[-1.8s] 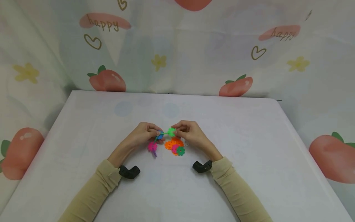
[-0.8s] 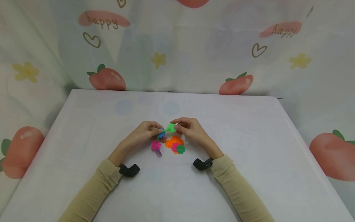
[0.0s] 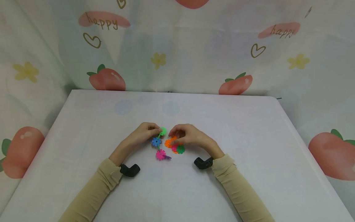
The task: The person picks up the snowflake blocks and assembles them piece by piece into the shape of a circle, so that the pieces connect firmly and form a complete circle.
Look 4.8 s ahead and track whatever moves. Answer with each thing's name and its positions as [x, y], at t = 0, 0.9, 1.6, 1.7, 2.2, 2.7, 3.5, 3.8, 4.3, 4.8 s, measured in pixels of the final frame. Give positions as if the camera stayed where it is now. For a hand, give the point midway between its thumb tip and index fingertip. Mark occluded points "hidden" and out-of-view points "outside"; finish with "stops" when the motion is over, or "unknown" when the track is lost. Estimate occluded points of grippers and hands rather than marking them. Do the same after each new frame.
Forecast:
orange snowflake block: [169, 143] [184, 131] [174, 128] [174, 129] [172, 129] [170, 132] [169, 129] [166, 127] [164, 129] [163, 128]
green snowflake block: [181, 149] [181, 149] [181, 149] [181, 149] [181, 149] [181, 149] [181, 149] [181, 149] [182, 153] [178, 140]
right hand: [177, 140] [190, 132] [182, 131] [181, 132] [180, 131] [177, 133] [181, 131] [187, 140] [189, 153] [188, 139]

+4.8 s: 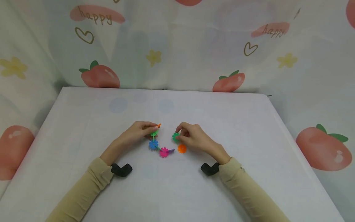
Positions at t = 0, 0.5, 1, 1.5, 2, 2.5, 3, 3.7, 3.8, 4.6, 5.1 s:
green snowflake block: [176, 137] [168, 125] [163, 124] [162, 125] [161, 125] [156, 120] stops
orange snowflake block: [187, 131] [187, 131] [187, 131] [187, 131] [187, 131] [187, 131] [187, 131] [186, 131] [186, 131] [173, 121] [166, 120]
right hand: [184, 136] [176, 124] [171, 122] [168, 122] [168, 122] [182, 116] [194, 124] [194, 131] [193, 131] [181, 121] [175, 119]

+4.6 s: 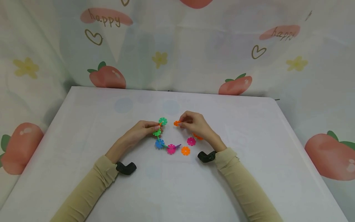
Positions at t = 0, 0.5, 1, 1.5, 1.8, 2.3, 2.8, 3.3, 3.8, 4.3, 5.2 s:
multicolored snowflake block chain: [160, 144] [159, 144] [158, 146] [156, 144] [154, 144] [153, 144] [162, 149] [166, 146] [165, 146] [166, 148] [162, 149]
orange snowflake block: [160, 126] [160, 126] [161, 128] [161, 128] [160, 127] [160, 128] [162, 132] [160, 131] [159, 131] stops
green snowflake block: [163, 121] [163, 122] [164, 123] [164, 123] [163, 123] [163, 124] [164, 126] [159, 125] stops
orange snowflake block: [177, 123] [171, 122] [171, 121] [171, 122] [170, 123] [169, 123] [170, 124] [164, 120] stops
orange snowflake block: [196, 136] [196, 136] [196, 136] [196, 136] [196, 136] [196, 136] [196, 136] [196, 136] [196, 136] [197, 131] [179, 124]
right hand: [186, 123] [180, 121] [180, 122] [180, 122] [179, 123] [178, 124] [178, 125] [191, 127] [201, 129] [204, 131] [185, 122]

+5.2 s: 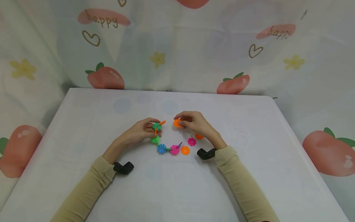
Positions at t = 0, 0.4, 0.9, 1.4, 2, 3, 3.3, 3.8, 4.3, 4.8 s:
multicolored snowflake block chain: [161, 149] [161, 150] [161, 150] [161, 150] [162, 150] [163, 152] [163, 154] [163, 155] [163, 158] [164, 158]
orange snowflake block: [156, 133] [156, 133] [157, 133] [157, 133] [157, 134] [157, 136] [156, 137] [153, 141] [151, 144] [151, 145]
green snowflake block: [157, 127] [158, 128] [158, 128] [158, 128] [158, 129] [158, 129] [157, 132] [152, 134] [151, 138] [150, 139]
orange snowflake block: [163, 123] [163, 124] [164, 125] [164, 125] [164, 125] [163, 126] [162, 127] [156, 129] [155, 132] [155, 133]
orange snowflake block: [177, 123] [172, 121] [170, 122] [169, 123] [169, 124] [169, 123] [168, 124] [162, 126] [160, 128] [159, 129]
right hand: [184, 121] [179, 119] [176, 119] [176, 121] [176, 122] [181, 121] [189, 131] [191, 147] [193, 151] [192, 151]

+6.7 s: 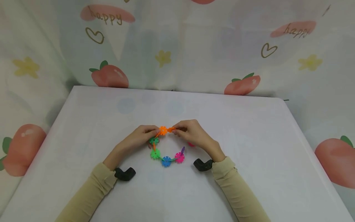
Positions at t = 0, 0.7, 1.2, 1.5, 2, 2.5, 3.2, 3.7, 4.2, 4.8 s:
multicolored snowflake block chain: [166, 162] [166, 161] [167, 162] [167, 162] [168, 162] [171, 164] [175, 162] stops
orange snowflake block: [154, 147] [154, 148] [154, 148] [154, 148] [153, 151] [156, 154] stops
green snowflake block: [154, 141] [154, 141] [153, 141] [153, 141] [151, 144] [153, 147] [155, 148] stops
orange snowflake block: [163, 131] [163, 131] [162, 131] [162, 131] [160, 134] [160, 136] stops
orange snowflake block: [171, 129] [169, 131] [169, 131] [169, 131] [166, 132] stops
pink snowflake block: [191, 144] [191, 144] [191, 144] [191, 144] [194, 142] [189, 138] [174, 131] stops
right hand: [179, 132] [176, 132] [181, 128] [193, 132] [201, 143] [196, 138] [182, 128] [182, 128] [178, 130] [181, 128]

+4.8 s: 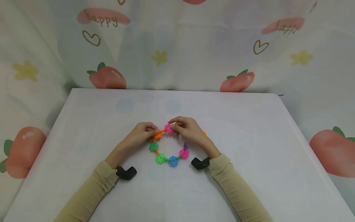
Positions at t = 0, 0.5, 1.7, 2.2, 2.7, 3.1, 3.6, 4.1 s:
multicolored snowflake block chain: [173, 161] [182, 151] stops
orange snowflake block: [157, 152] [164, 151] [166, 155] stops
green snowflake block: [154, 147] [158, 148] [160, 153] stops
orange snowflake block: hidden [156, 142] [157, 148] stops
orange snowflake block: [158, 136] [155, 135] [155, 142] stops
orange snowflake block: [163, 131] [159, 129] [158, 135] stops
pink snowflake block: [169, 129] [162, 125] [161, 130] stops
white snowflake block: hidden [194, 138] [194, 141] [191, 133] [179, 126] [172, 127] [168, 128] [164, 130]
right hand: [178, 125] [194, 121] [202, 141] [199, 133] [186, 126] [178, 128] [174, 129] [171, 130]

